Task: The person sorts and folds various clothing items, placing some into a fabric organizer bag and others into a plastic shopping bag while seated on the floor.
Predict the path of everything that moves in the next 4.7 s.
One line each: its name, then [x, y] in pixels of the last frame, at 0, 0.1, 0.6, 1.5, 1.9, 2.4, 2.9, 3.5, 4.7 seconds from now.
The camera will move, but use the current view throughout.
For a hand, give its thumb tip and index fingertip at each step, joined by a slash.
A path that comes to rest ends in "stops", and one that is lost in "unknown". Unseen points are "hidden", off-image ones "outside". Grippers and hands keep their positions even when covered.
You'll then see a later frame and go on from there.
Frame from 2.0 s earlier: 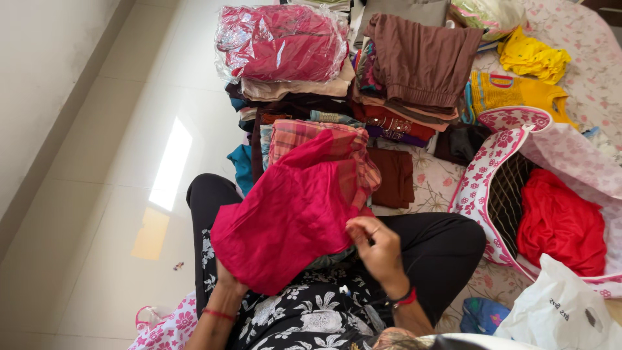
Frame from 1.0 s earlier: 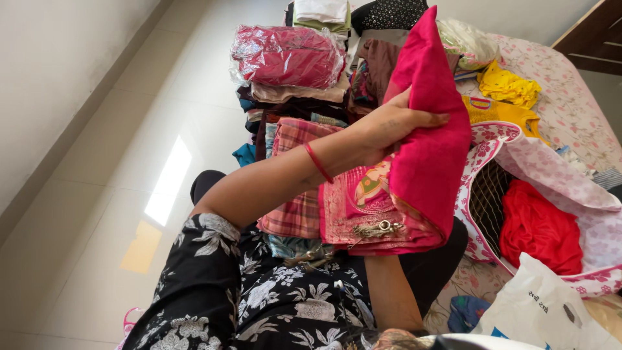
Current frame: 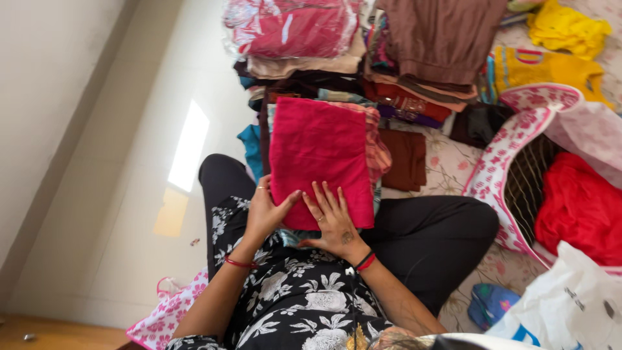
magenta folded cloth: [321, 162] [324, 163] [344, 132] [446, 115] [316, 179] [364, 143] hidden hidden hidden
pink plaid saree: [375, 156] [375, 156] [307, 167] [355, 165] [367, 157] [339, 166] [590, 183] [584, 204] [588, 187]
left hand: [297, 192]/[276, 177] [306, 200]/[280, 178] [318, 211]/[310, 187] [293, 182]/[266, 155] [285, 194]/[279, 176] [341, 188]/[342, 172] [448, 186]/[452, 166] [488, 194]/[488, 184] outside
right hand: [303, 236]/[310, 193] [300, 234]/[306, 191] [364, 188]/[361, 175] [433, 176]/[429, 151] [318, 234]/[298, 202] [357, 204]/[364, 181] outside [618, 237]/[615, 228] [597, 232]/[597, 226]

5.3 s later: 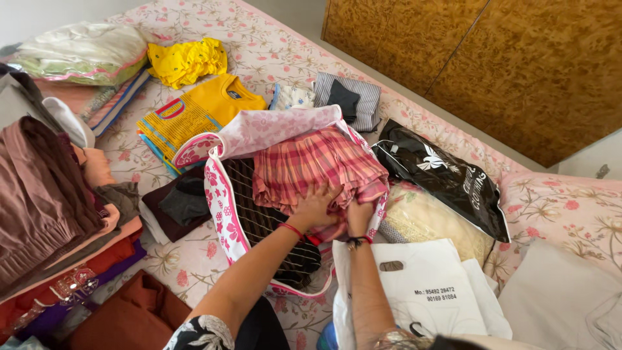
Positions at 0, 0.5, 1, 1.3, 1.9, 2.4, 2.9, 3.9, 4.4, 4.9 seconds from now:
pink plaid saree: [319, 175] [320, 185] [320, 183] [326, 189] [316, 184] [311, 198] stops
blue leaf-print saree: outside outside outside outside outside outside outside outside [175, 305] [133, 349]
pink floral organizer bag: [287, 194] [301, 196] [287, 190] stops
left hand: [341, 222]/[338, 183] [358, 221]/[361, 178] [305, 194]/[293, 177] [296, 184]/[283, 170] [304, 221]/[284, 207] outside outside outside outside outside
right hand: [356, 190]/[360, 186] [381, 204]/[387, 197] [340, 174]/[347, 167] [357, 162]/[362, 162] [317, 168]/[321, 149] [225, 202]/[230, 188] outside outside [143, 265]/[148, 262] outside

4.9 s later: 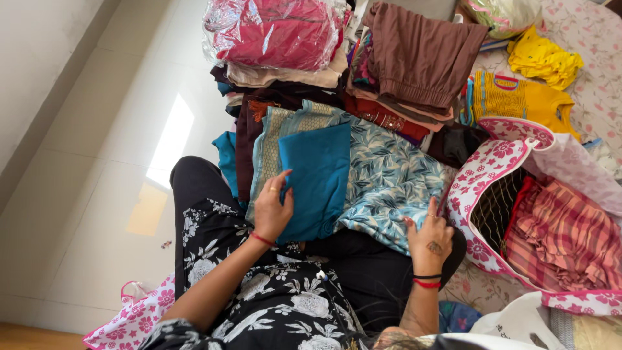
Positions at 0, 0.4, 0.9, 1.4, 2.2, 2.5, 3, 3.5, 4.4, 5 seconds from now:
blue leaf-print saree: [384, 185] [387, 193] [382, 188] [378, 191] [351, 180] [351, 190] [351, 185] [351, 190] [390, 205] [308, 196]
teal folded cloth: [314, 182] [346, 173] [346, 188] [342, 185] [371, 178] [377, 172] [380, 166] [385, 171] [377, 173] [257, 165]
left hand: [291, 190]/[286, 169] [337, 218]/[354, 205] [314, 202]/[320, 185] [312, 200]/[306, 173] [282, 194]/[265, 184] [345, 220]/[343, 194] [267, 176]/[264, 166] [287, 177]/[274, 152] [307, 181]/[314, 167] [213, 180]/[240, 169]
right hand: [407, 219]/[437, 198] [460, 247]/[470, 227] [339, 207]/[345, 199] [342, 187]/[350, 176] [350, 185]/[351, 180] [363, 188]/[356, 185] [358, 180]/[355, 175] [375, 180]/[360, 181] [352, 194]/[351, 191] [217, 192]/[228, 153]

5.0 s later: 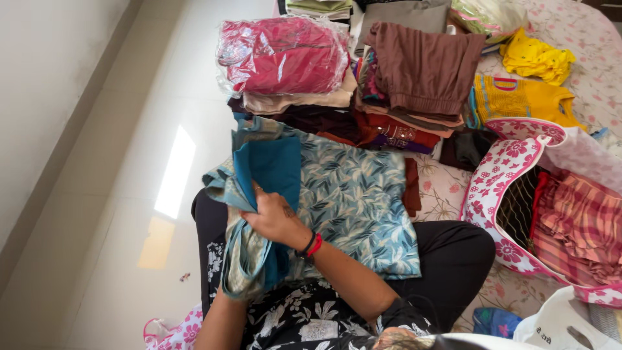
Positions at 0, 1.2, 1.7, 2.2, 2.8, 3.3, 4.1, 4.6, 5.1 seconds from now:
blue leaf-print saree: [326, 204] [313, 225] [294, 208] [293, 200] [284, 201] [291, 195] [300, 192] [296, 206] [297, 215]
teal folded cloth: [272, 180] [332, 181] [236, 185] [230, 226] [231, 239] [227, 216] [234, 212] [215, 222] [218, 228]
left hand: [229, 200]/[254, 187] [267, 210]/[257, 189] [162, 220]/[189, 201] [157, 224]/[191, 192] [152, 204]/[185, 180] [154, 193]/[185, 176] [179, 231]/[191, 220] [172, 237]/[179, 229] [178, 236]/[181, 220]
right hand: [240, 209]/[246, 171] [311, 217]/[328, 184] [214, 208]/[215, 193] [207, 233]/[199, 236] [207, 192]/[203, 188] [191, 191]/[200, 174] [251, 224]/[249, 208] [261, 221]/[256, 210] [262, 240]/[267, 210]

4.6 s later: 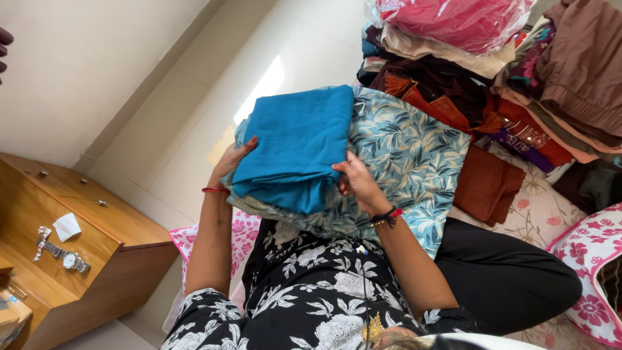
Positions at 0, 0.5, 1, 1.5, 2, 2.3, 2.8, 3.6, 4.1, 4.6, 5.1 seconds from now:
blue leaf-print saree: [374, 170] [375, 179] [392, 184] [388, 199] [393, 190] [425, 219] [491, 263] outside outside outside outside
pink floral organizer bag: [593, 272] [593, 272] [593, 272] [593, 272] [593, 272] [593, 272] [593, 272] [593, 272] [593, 272] [593, 272] outside
left hand: [255, 143]/[261, 140] [264, 143]/[270, 130] [430, 228]/[440, 174] [351, 190]/[345, 174] [355, 191]/[358, 186] [401, 207]/[402, 194] [485, 248]/[479, 214] outside outside outside outside
right hand: [336, 167]/[335, 155] [328, 185]/[344, 160] [448, 193]/[429, 179] [428, 207]/[450, 205] [420, 217]/[445, 218] [437, 244]/[420, 237] [464, 269]/[454, 250] outside outside outside outside

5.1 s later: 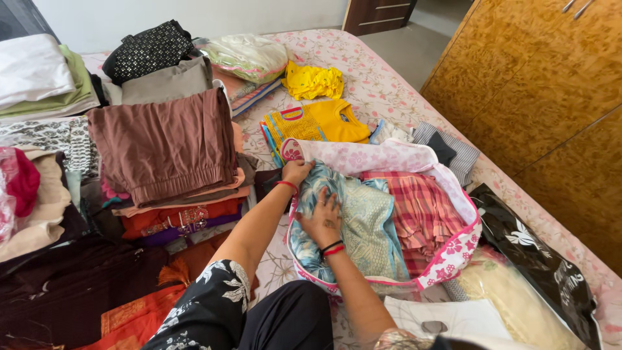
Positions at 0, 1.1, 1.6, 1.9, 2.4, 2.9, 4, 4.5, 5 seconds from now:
blue leaf-print saree: [352, 226] [356, 217] [356, 218] [359, 213] [349, 211] [354, 216] [365, 215] [344, 207] [344, 207]
pink floral organizer bag: [384, 214] [396, 214] [391, 208] [397, 207] [389, 205] stops
left hand: [314, 160]/[309, 169] [312, 221]/[296, 210] [316, 220]/[313, 227] [320, 254]/[316, 270] [350, 221]/[342, 224] [379, 211]/[364, 177] [352, 209]/[342, 186] [260, 300]/[258, 270] outside
right hand: [299, 215]/[328, 186] [346, 270]/[351, 245] [340, 267]/[335, 253] [330, 263]/[317, 231] [365, 215]/[367, 213] [372, 268]/[382, 251] [345, 202]/[353, 184] [330, 205]/[338, 194] outside

